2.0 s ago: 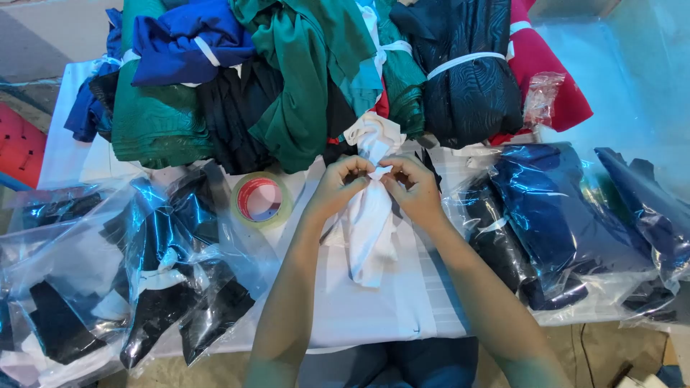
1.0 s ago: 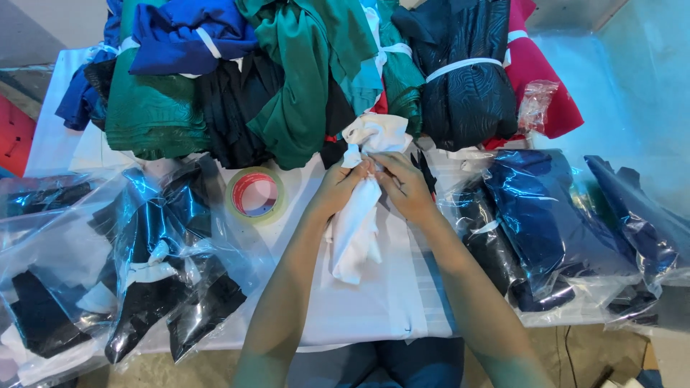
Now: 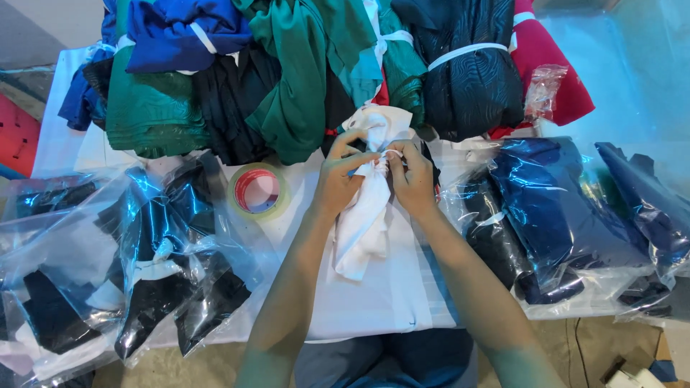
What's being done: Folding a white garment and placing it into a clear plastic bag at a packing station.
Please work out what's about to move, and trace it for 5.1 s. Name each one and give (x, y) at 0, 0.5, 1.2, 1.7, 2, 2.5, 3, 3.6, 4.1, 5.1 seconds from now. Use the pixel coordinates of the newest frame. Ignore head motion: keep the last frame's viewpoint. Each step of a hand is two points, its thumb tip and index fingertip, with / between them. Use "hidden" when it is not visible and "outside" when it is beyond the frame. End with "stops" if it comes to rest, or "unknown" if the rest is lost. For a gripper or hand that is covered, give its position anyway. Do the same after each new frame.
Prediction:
left hand: (365, 161)/(376, 154) (368, 160)/(381, 151) (361, 149)/(366, 153) (359, 147)/(365, 150) (361, 150)/(365, 150) (366, 174)/(372, 161) (364, 165)/(368, 163) (370, 166)/(368, 161) (361, 153)/(363, 151) (359, 164)/(368, 159)
right hand: (394, 148)/(388, 152) (388, 150)/(380, 147) (378, 159)/(373, 157) (371, 164)/(370, 171) (366, 178)/(368, 182) (371, 178)/(368, 185) (378, 161)/(372, 155) (377, 158)/(379, 158) (378, 157)/(368, 157) (373, 163)/(366, 162)

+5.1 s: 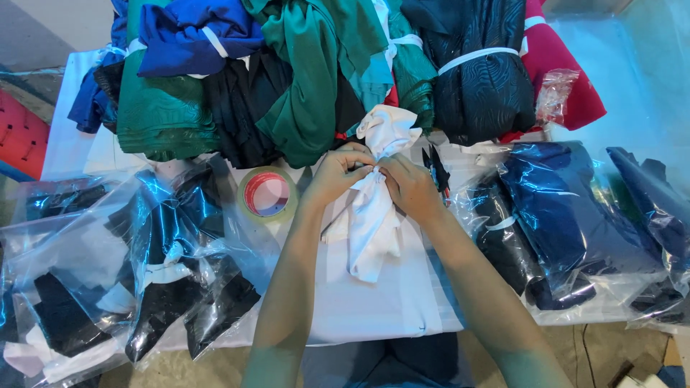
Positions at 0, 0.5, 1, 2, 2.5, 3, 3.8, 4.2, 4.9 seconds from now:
tied white garment bundle: (374, 192) (377, 193) (375, 194) (374, 193) (372, 193) (369, 193) (378, 189) (383, 178) (389, 192)
left hand: (369, 167)/(378, 162) (371, 168)/(376, 167) (370, 164)/(372, 163) (369, 167)/(380, 164) (370, 158)/(375, 160) (371, 161)/(374, 163) (390, 181)/(373, 158) (388, 169)/(383, 158) (407, 189)/(390, 152)
right hand: (383, 166)/(376, 165) (386, 161)/(378, 162) (380, 177)/(387, 187) (385, 176)/(384, 169) (381, 181)/(377, 185) (369, 193)/(368, 195) (438, 155)/(427, 149) (395, 166)/(395, 153) (401, 157)/(402, 157)

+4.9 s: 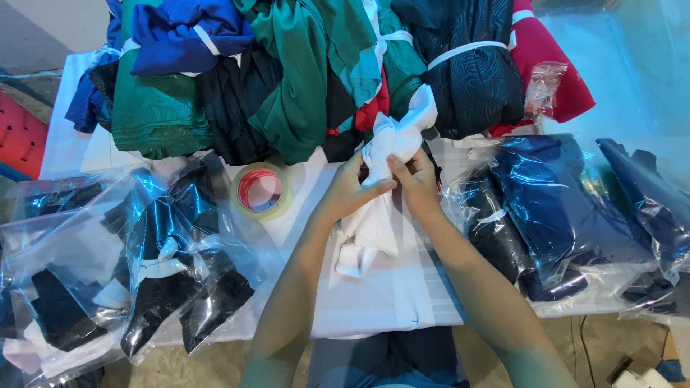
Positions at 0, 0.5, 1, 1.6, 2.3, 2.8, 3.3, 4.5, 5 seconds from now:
tied white garment bundle: (379, 185) (374, 198) (364, 173) (373, 155) (377, 167) (378, 184) (376, 196) (375, 199) (375, 206)
left hand: (396, 182)/(381, 146) (373, 157)/(378, 167) (324, 136)/(321, 125) (351, 143)/(366, 137) (356, 155)/(354, 164) (366, 161)/(374, 139) (335, 141)/(351, 137) (372, 152)/(383, 155) (400, 164)/(392, 163)
right hand: (390, 151)/(392, 151) (388, 156)/(385, 161) (364, 178)/(369, 170) (380, 164)/(377, 150) (398, 172)/(397, 155) (389, 164)/(388, 161) (396, 161)/(389, 151) (395, 173)/(387, 163) (618, 62)/(622, 58)

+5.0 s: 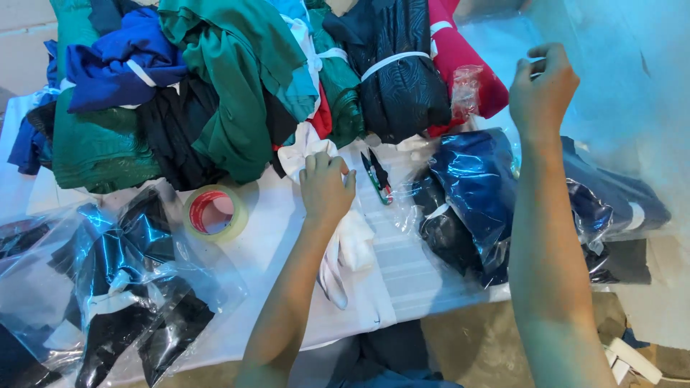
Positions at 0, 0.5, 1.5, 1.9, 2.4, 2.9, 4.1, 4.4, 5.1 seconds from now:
tied white garment bundle: (334, 216) (336, 210) (317, 217) stops
empty clear plastic bag: hidden hidden (408, 55) (286, 109) (272, 105) (278, 108) (312, 130) (303, 138) (301, 142)
left hand: (352, 172)/(344, 172) (335, 167)/(337, 176) (280, 158)/(298, 151) (246, 161)/(286, 129) (220, 169)/(274, 130) (276, 154)/(277, 133) (330, 181)/(330, 158) (336, 168)/(329, 161) (307, 161)/(316, 174)
right hand: (526, 60)/(528, 56) (494, 114)/(494, 115) (367, 122)/(367, 127) (316, 173)/(311, 179) (315, 177)/(317, 182) (316, 177)/(313, 176) (352, 156)/(358, 155) (329, 168)/(340, 178) (359, 150)/(354, 147)

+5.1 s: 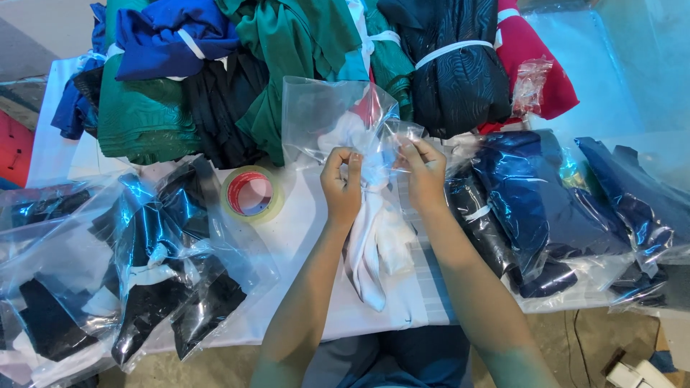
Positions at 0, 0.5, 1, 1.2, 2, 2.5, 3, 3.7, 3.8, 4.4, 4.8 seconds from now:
empty clear plastic bag: (345, 129) (352, 122) (341, 120) (338, 118) (346, 114) (346, 114) (348, 114) (354, 120) (354, 121) (344, 110) (342, 110)
left hand: (351, 150)/(357, 164) (441, 204)/(438, 201) (370, 160)/(369, 154) (353, 153)/(363, 148) (375, 165)/(385, 158) (354, 150)/(369, 143) (364, 155)/(372, 155) (367, 155)/(377, 151) (367, 155)/(377, 151) (350, 149)/(374, 143) (351, 151)/(377, 139)
right hand: (403, 143)/(397, 139) (396, 154)/(404, 171) (384, 160)/(375, 162) (363, 167)/(366, 150) (385, 154)/(382, 158) (386, 153)/(385, 149) (376, 156)/(380, 155) (377, 158)/(379, 158) (376, 158)/(378, 160) (376, 157)/(381, 154) (373, 157)/(385, 153)

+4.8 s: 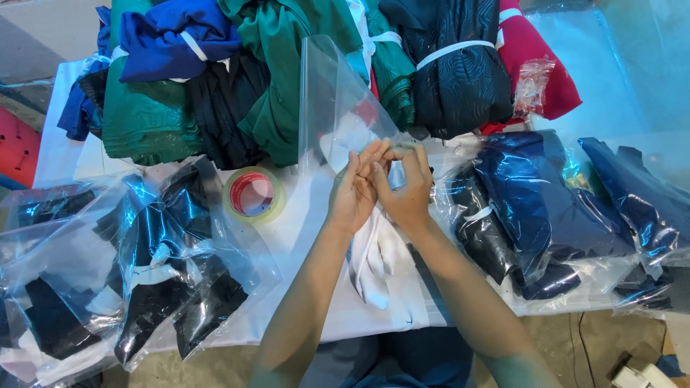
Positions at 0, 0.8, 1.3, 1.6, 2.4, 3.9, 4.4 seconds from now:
empty clear plastic bag: (343, 111) (345, 114) (336, 116) (331, 122) (329, 124) (339, 126) (334, 122)
left hand: (352, 152)/(378, 139) (350, 155)/(367, 143) (371, 154)/(375, 147) stops
right hand: (374, 158)/(385, 154) (374, 158)/(371, 157) (384, 153)/(381, 152) (382, 157)/(379, 151) (377, 156)/(376, 154) (390, 158)/(381, 163) (378, 156)/(382, 155)

